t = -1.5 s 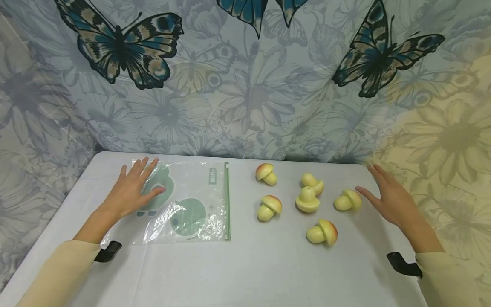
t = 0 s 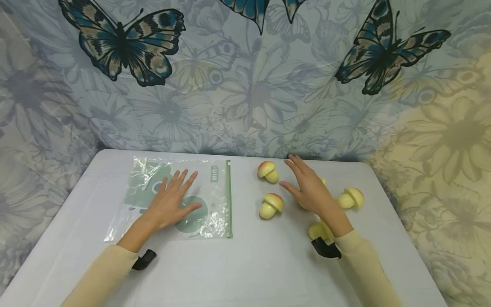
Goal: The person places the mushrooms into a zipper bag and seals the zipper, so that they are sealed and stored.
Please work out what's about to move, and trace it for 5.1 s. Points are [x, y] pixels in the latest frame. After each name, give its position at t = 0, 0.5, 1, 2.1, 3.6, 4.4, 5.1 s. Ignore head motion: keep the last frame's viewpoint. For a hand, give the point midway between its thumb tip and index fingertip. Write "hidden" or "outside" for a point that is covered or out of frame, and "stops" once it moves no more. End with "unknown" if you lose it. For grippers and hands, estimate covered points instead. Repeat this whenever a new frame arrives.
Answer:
left hand: [205, 188] [222, 194] [236, 208] [239, 217] [235, 218] [229, 212] [225, 213]
right hand: [290, 172] [273, 170] [250, 176] [237, 181] [231, 184] [230, 185] unknown

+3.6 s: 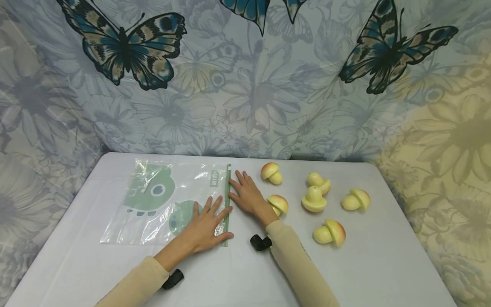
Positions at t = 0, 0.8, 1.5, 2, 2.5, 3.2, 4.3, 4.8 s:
left hand: [239, 221] [232, 215] [229, 216] [221, 214] [210, 212] [206, 211] [212, 210] [212, 209]

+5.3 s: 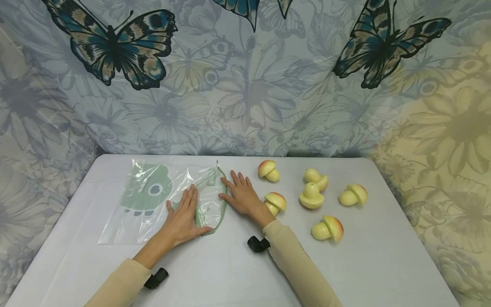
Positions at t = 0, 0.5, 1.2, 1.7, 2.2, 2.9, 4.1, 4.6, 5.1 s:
yellow toy mushroom with reddish cap: [275, 203] [275, 203] [275, 203] [275, 203] [275, 203] [272, 203] [262, 202] [260, 201] [260, 199]
right hand: [227, 186] [230, 184] [248, 181] [268, 189] [288, 200] [283, 205] [273, 202] stops

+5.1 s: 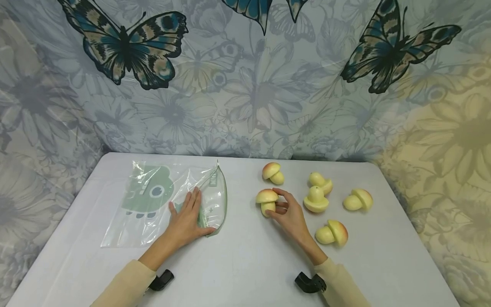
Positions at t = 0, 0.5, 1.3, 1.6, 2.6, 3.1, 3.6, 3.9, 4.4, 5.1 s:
yellow toy mushroom with reddish cap: [267, 201] [267, 198] [254, 189] [245, 190] [223, 186] [221, 183] [220, 180] [218, 180] [216, 178] [214, 177]
right hand: [276, 202] [276, 198] [262, 190] [253, 190] [230, 185] [231, 182] [229, 181] [228, 180] stops

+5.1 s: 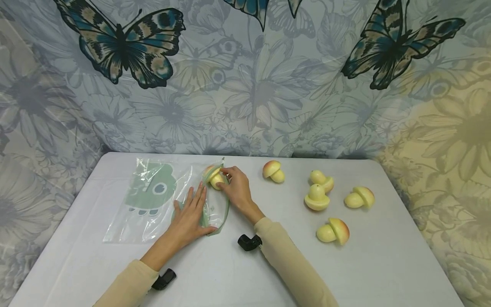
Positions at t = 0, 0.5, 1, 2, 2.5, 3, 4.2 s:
right hand: [225, 178] [223, 178] [220, 178] [233, 167] [257, 160] [277, 162] [284, 172]

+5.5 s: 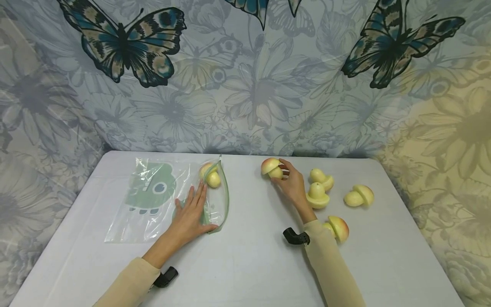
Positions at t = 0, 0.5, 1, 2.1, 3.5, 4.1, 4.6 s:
yellow toy mushroom with reddish cap: [272, 169] [266, 169] [256, 169] [221, 181] [217, 182] [212, 183] [212, 183]
right hand: [283, 169] [277, 170] [267, 171] [233, 182] [228, 186] stops

